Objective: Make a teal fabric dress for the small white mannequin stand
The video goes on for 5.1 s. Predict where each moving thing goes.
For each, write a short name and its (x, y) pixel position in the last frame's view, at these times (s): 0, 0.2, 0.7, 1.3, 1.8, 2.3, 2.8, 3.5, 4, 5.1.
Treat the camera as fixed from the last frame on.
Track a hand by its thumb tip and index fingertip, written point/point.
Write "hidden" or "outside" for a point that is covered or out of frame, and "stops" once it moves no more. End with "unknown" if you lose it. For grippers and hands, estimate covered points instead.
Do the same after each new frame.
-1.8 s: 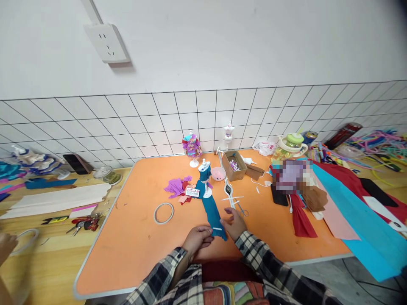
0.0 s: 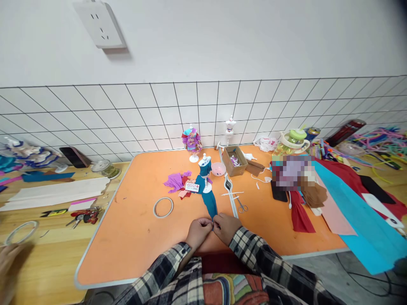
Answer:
teal fabric strip: (210, 203) (210, 204) (210, 204) (210, 204) (210, 204) (210, 204) (210, 205) (210, 204) (211, 205) (204, 214)
left hand: (213, 224)/(215, 228) (213, 223)/(215, 227) (213, 221)/(213, 226) (211, 226)/(212, 229) (211, 222)/(211, 227) (212, 224)/(211, 228) (212, 225)/(212, 228) (212, 226)/(212, 230) (213, 223)/(212, 227) (202, 237)/(198, 238)

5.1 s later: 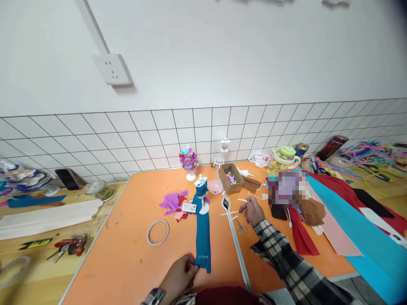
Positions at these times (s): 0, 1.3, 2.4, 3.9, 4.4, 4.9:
teal fabric strip: (203, 238) (203, 236) (203, 235) (203, 232) stops
left hand: (201, 265)/(196, 268) (193, 261)/(199, 260) (203, 271)/(203, 264) (201, 259)/(204, 260) (204, 260)/(203, 253) (200, 253)/(200, 255)

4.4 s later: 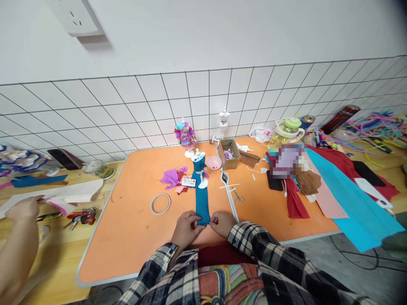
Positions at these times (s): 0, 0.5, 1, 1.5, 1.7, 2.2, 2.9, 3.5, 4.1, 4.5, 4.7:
teal fabric strip: (202, 203) (202, 201) (202, 202) (201, 203) (202, 204) (201, 203) (200, 202) (198, 211) (194, 198) (199, 200) (206, 210)
left hand: (202, 225)/(202, 220) (200, 220)/(200, 222) (196, 222)/(199, 218) (201, 236)/(204, 225) (201, 236)/(205, 224) (201, 236)/(204, 224) (208, 237)/(209, 224) (196, 230)/(198, 228) (198, 210)/(198, 202) (198, 192)/(205, 192) (205, 197)/(210, 201)
right hand: (212, 223)/(212, 225) (209, 222)/(211, 223) (208, 220)/(211, 222) (209, 221)/(212, 222) (215, 227)/(209, 221) (218, 230)/(209, 222) (202, 181)/(202, 174) (205, 198)/(199, 191) (199, 201)/(198, 197) (207, 197)/(201, 187) (203, 198)/(198, 190)

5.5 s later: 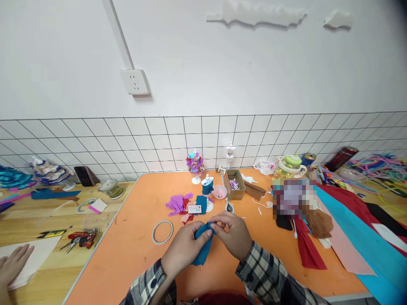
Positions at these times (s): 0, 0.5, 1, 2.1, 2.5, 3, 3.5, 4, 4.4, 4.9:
teal fabric strip: (203, 243) (205, 246) (206, 245) (211, 227) (212, 236) (212, 220) (210, 230) (201, 231) (202, 206) (202, 206)
small metal scissors: (245, 232) (245, 232) (245, 232) (245, 232) (245, 232) (246, 231) (247, 230) (254, 248) (227, 236) (213, 232)
left hand: (212, 231)/(208, 237) (210, 225)/(210, 233) (211, 228)/(212, 232) (206, 233)/(207, 231) (213, 235)/(212, 248) (206, 233)/(205, 237) (208, 245)/(206, 244) (203, 238)/(202, 236) (205, 218)/(202, 212) (204, 219)/(199, 209)
right hand: (214, 226)/(209, 225) (217, 223)/(214, 213) (214, 225)/(214, 227) (210, 233)/(212, 232) (215, 240)/(212, 238) (223, 232)/(220, 231) (251, 236)/(249, 234) (260, 254)/(255, 249) (223, 242)/(221, 235) (210, 248)/(213, 235)

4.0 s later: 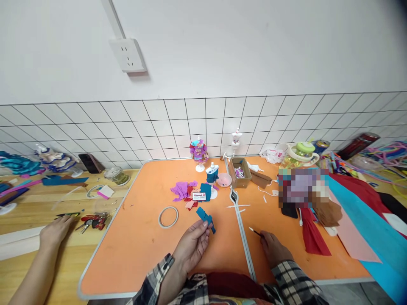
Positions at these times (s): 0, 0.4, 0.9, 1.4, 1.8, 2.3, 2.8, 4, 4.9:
teal fabric strip: (205, 219) (207, 195) (208, 196) (206, 199) (205, 202) (204, 204) (206, 205) (212, 198) (222, 204)
small metal scissors: (258, 233) (233, 225) (219, 221) (219, 226) (219, 226) (218, 228) (221, 229) (222, 231) (222, 232)
left hand: (208, 225)/(207, 223) (211, 207)/(207, 201) (209, 209)/(204, 198) (210, 213)/(203, 203) (209, 214)/(201, 206) (208, 216)/(201, 206) (209, 216)/(204, 205) (212, 218)/(208, 206) (208, 212)/(203, 205)
right hand: (263, 239)/(258, 234) (229, 231)/(226, 224) (216, 237)/(219, 224) (215, 240)/(219, 229) (216, 242)/(220, 234) (216, 248)/(219, 235) (217, 244)/(220, 238) stops

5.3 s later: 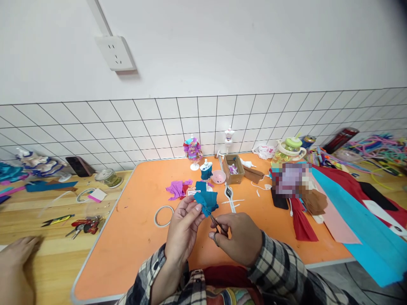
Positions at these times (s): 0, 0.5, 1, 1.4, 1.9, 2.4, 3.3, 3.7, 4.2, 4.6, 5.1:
left hand: (200, 206)/(196, 197) (204, 209)/(197, 196) (206, 210)/(195, 195) (206, 209)/(195, 195) (206, 210)/(193, 194) (206, 210)/(193, 194) stops
right hand: (213, 235)/(213, 232) (212, 238)/(215, 234) (212, 235)/(215, 235) (211, 238)/(214, 233) (210, 237)/(214, 234) (211, 236)/(214, 234) (211, 238)/(218, 238) (211, 240)/(218, 238) (210, 240)/(217, 235) stops

